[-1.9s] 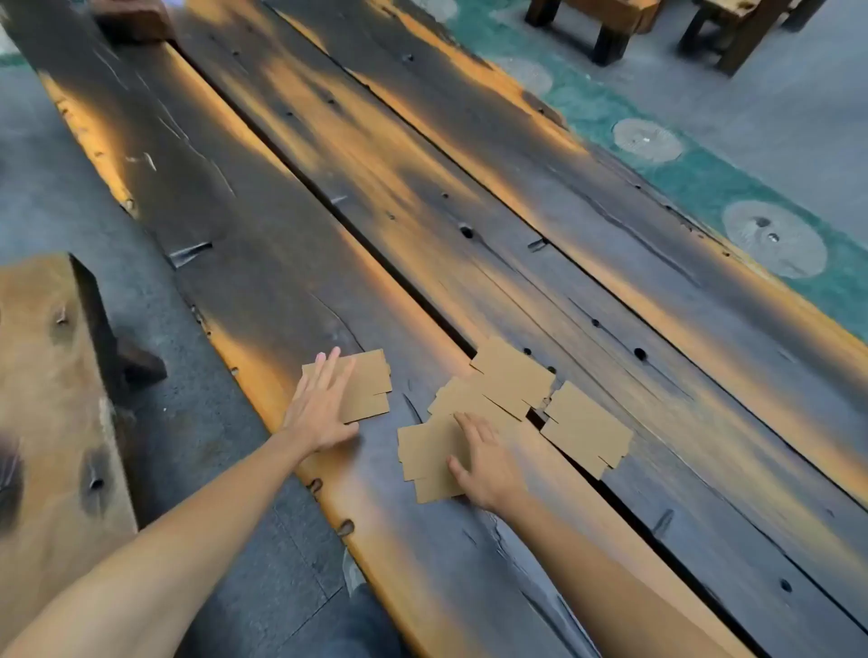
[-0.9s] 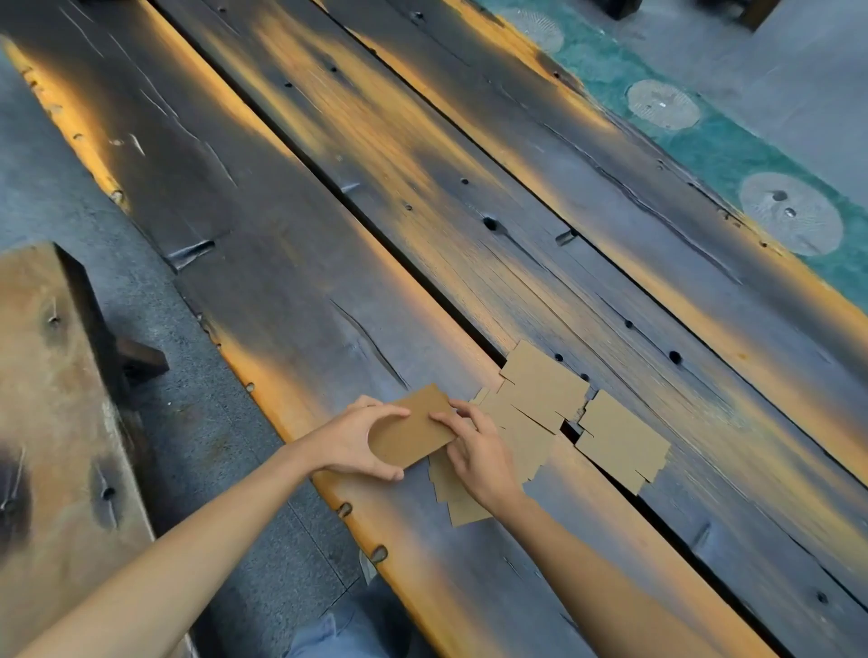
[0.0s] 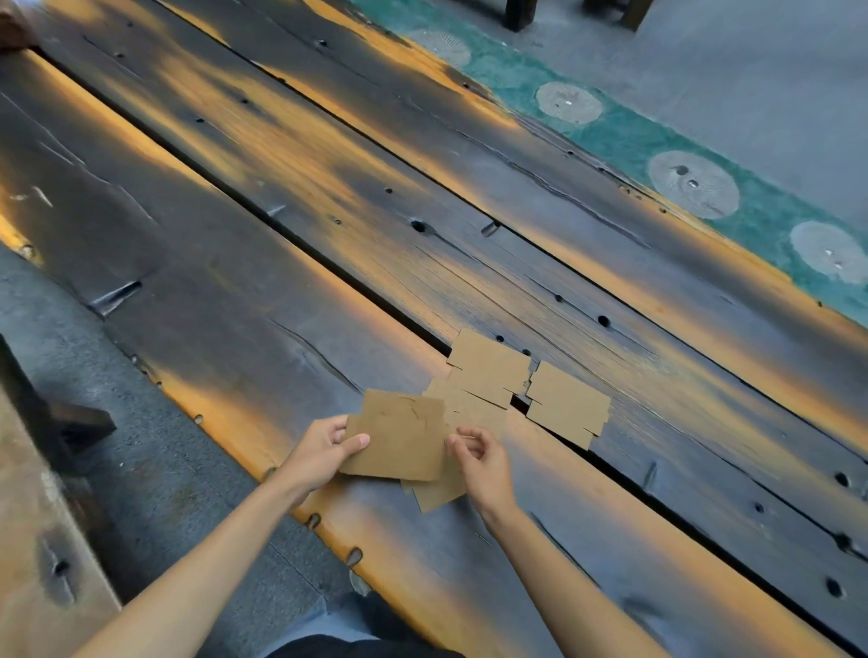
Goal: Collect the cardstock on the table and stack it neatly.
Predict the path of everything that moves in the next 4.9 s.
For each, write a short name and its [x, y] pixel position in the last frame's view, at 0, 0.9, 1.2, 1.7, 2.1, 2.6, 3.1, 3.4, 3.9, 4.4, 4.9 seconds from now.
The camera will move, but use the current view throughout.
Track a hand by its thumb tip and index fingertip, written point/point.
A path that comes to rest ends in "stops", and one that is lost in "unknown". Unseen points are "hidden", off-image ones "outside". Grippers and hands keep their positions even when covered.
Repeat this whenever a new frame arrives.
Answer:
brown die-cut cardstock sheet: [395, 436] [357, 412] [366, 412] [401, 451] hidden hidden hidden hidden hidden hidden hidden
brown die-cut cardstock sheet: [439, 483] [441, 460] [459, 448] [466, 445] [431, 496] [419, 484] [383, 460] [373, 459] [372, 451] [407, 437] hidden
brown die-cut cardstock sheet: [468, 407] [468, 407] [468, 407] [468, 407] [468, 407] [468, 407] [456, 415] [458, 416] [465, 447] [486, 428] [456, 434]
left hand: [365, 440]/[375, 428] [328, 424]/[335, 412] [340, 421]/[346, 408] [381, 427]/[396, 438] [407, 449]/[422, 461] [397, 468]/[406, 464] [359, 457]/[367, 449] [348, 459]/[356, 447] [349, 453]/[353, 442] [403, 446]/[406, 436] [423, 458]/[424, 443]
right hand: [451, 440]/[456, 434] [445, 478]/[480, 458] [492, 461]/[492, 451] [511, 459]/[508, 461] [488, 495]/[476, 500] [496, 473]/[473, 454] [441, 455]/[484, 401] [444, 459]/[487, 404] [487, 442]/[499, 441] [478, 467]/[486, 458] [450, 471]/[459, 468]

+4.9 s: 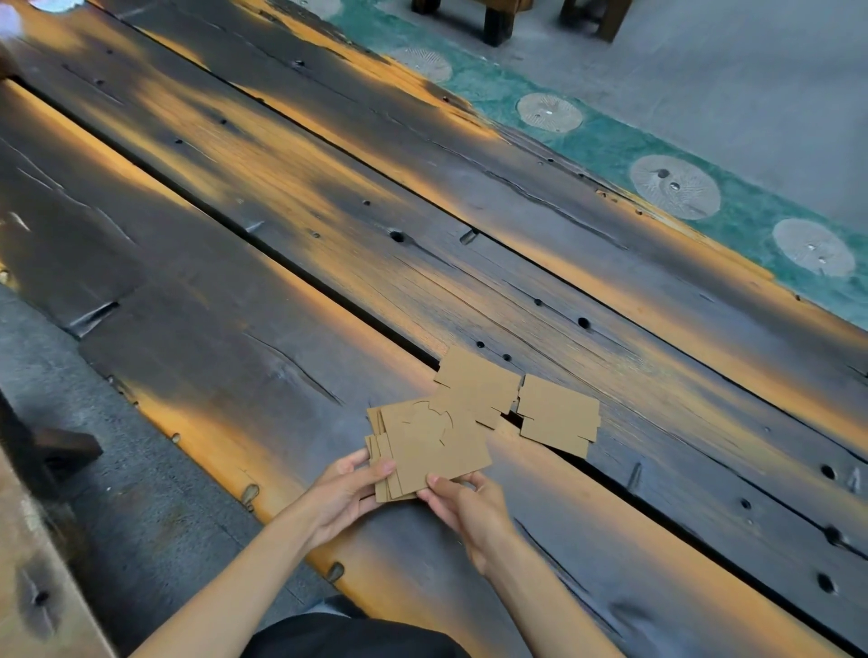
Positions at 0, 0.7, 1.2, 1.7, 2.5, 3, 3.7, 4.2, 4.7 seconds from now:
brown die-cut cardstock sheet: [430, 441] [401, 423] [394, 407] [414, 412] hidden hidden hidden hidden hidden
brown die-cut cardstock sheet: [476, 384] [476, 384] [469, 377] [496, 367] [454, 437] [481, 459] [454, 421] stops
brown die-cut cardstock sheet: [559, 415] [559, 415] [559, 415] [559, 415] [559, 415] [559, 415] [560, 413] [549, 416] [548, 436]
left hand: [398, 467]/[403, 452] [379, 449]/[383, 434] [372, 429]/[376, 416] [392, 423]/[399, 415] [409, 445]/[425, 444] [440, 469]/[448, 465] [414, 438]/[420, 433] [422, 432]/[428, 428] [423, 437]/[429, 435]
right hand: [427, 479]/[437, 476] [481, 422]/[484, 425] [469, 397]/[492, 356] [518, 393]/[507, 376] [472, 485]/[445, 460] [496, 515]/[462, 480] [544, 427]/[607, 418] [537, 443]/[570, 387] [531, 457]/[546, 403]

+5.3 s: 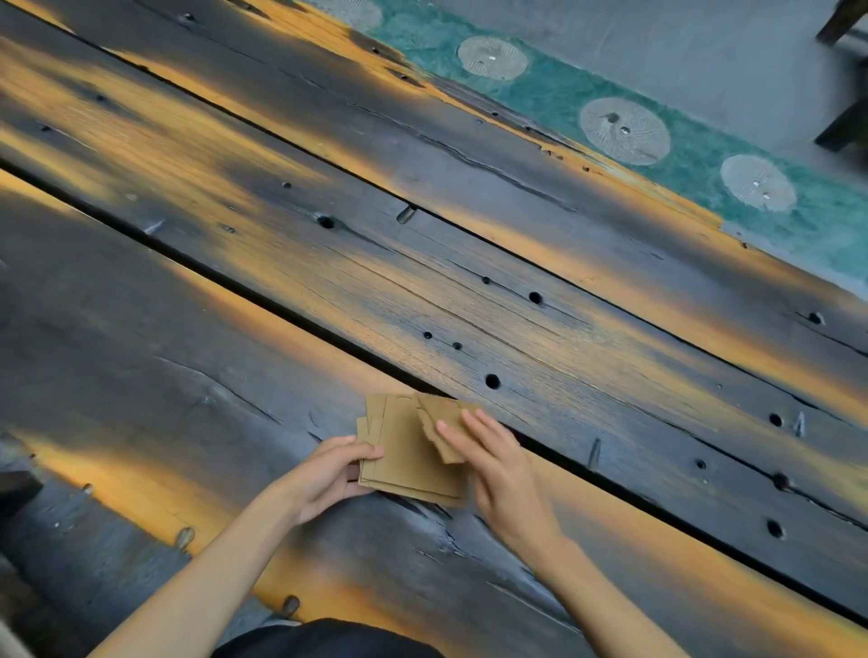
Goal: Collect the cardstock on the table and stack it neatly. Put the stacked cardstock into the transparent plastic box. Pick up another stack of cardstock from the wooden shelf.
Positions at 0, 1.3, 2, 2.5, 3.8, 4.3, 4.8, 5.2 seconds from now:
brown die-cut cardstock sheet: [453, 427] [466, 536] [580, 615] outside outside outside stops
left hand: [384, 454]/[393, 450] [419, 544]/[429, 490] [532, 612]/[542, 546] outside outside outside outside outside
right hand: [479, 460]/[448, 420] [510, 551]/[523, 504] [632, 647]/[645, 603] outside outside outside outside outside

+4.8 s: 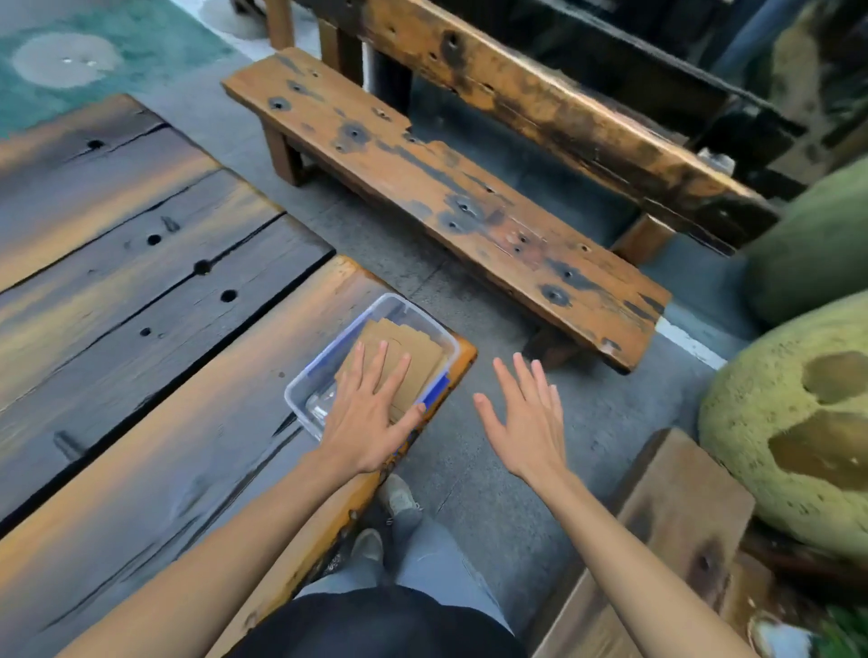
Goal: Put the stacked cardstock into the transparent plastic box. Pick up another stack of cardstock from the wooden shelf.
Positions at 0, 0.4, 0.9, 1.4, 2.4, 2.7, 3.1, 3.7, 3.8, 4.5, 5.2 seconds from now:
left hand: [421, 402]/[404, 352] [513, 450]/[515, 392] [704, 595]/[708, 528] outside unknown
right hand: [481, 394]/[500, 359] [570, 474]/[606, 439] [766, 653]/[812, 626] outside unknown

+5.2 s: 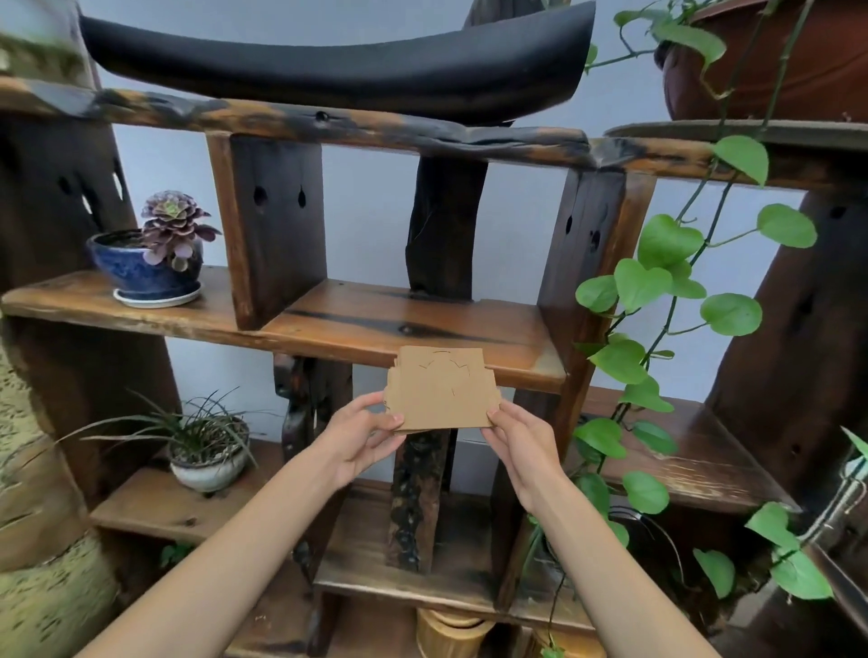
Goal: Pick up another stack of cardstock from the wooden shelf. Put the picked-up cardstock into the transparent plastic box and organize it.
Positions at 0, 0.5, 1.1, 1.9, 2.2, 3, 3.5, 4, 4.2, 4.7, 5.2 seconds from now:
stack of brown cardstock: [442, 388] [362, 449] [180, 577] outside hidden hidden hidden hidden hidden hidden hidden
left hand: [401, 422]/[395, 395] [322, 500]/[312, 470] outside/[108, 638] outside unknown
right hand: [490, 413]/[487, 400] [415, 466]/[414, 446] [254, 576]/[262, 553] outside outside unknown

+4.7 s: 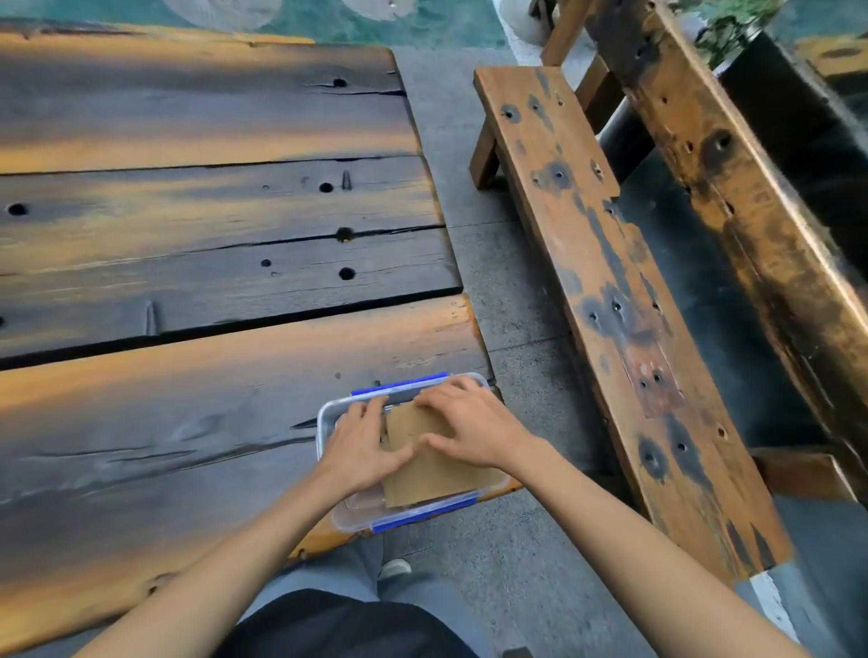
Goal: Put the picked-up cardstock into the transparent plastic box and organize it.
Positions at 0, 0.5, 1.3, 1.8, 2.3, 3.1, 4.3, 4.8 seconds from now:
stack of brown cardstock: [429, 452] [439, 453] [442, 451] [439, 457] [440, 458] [442, 463] stops
left hand: [418, 442]/[386, 400] [423, 455]/[392, 417] [447, 432]/[414, 406] [438, 450]/[420, 433] [436, 455]/[419, 433] [436, 469]/[414, 448] [441, 471]/[428, 441] [435, 482]/[423, 443]
right hand: [421, 437]/[419, 398] [432, 443]/[436, 396] [449, 454]/[469, 416] [445, 456]/[441, 411] [440, 457]/[445, 418] [445, 466]/[449, 427] [447, 466]/[453, 425] [449, 471]/[456, 430]

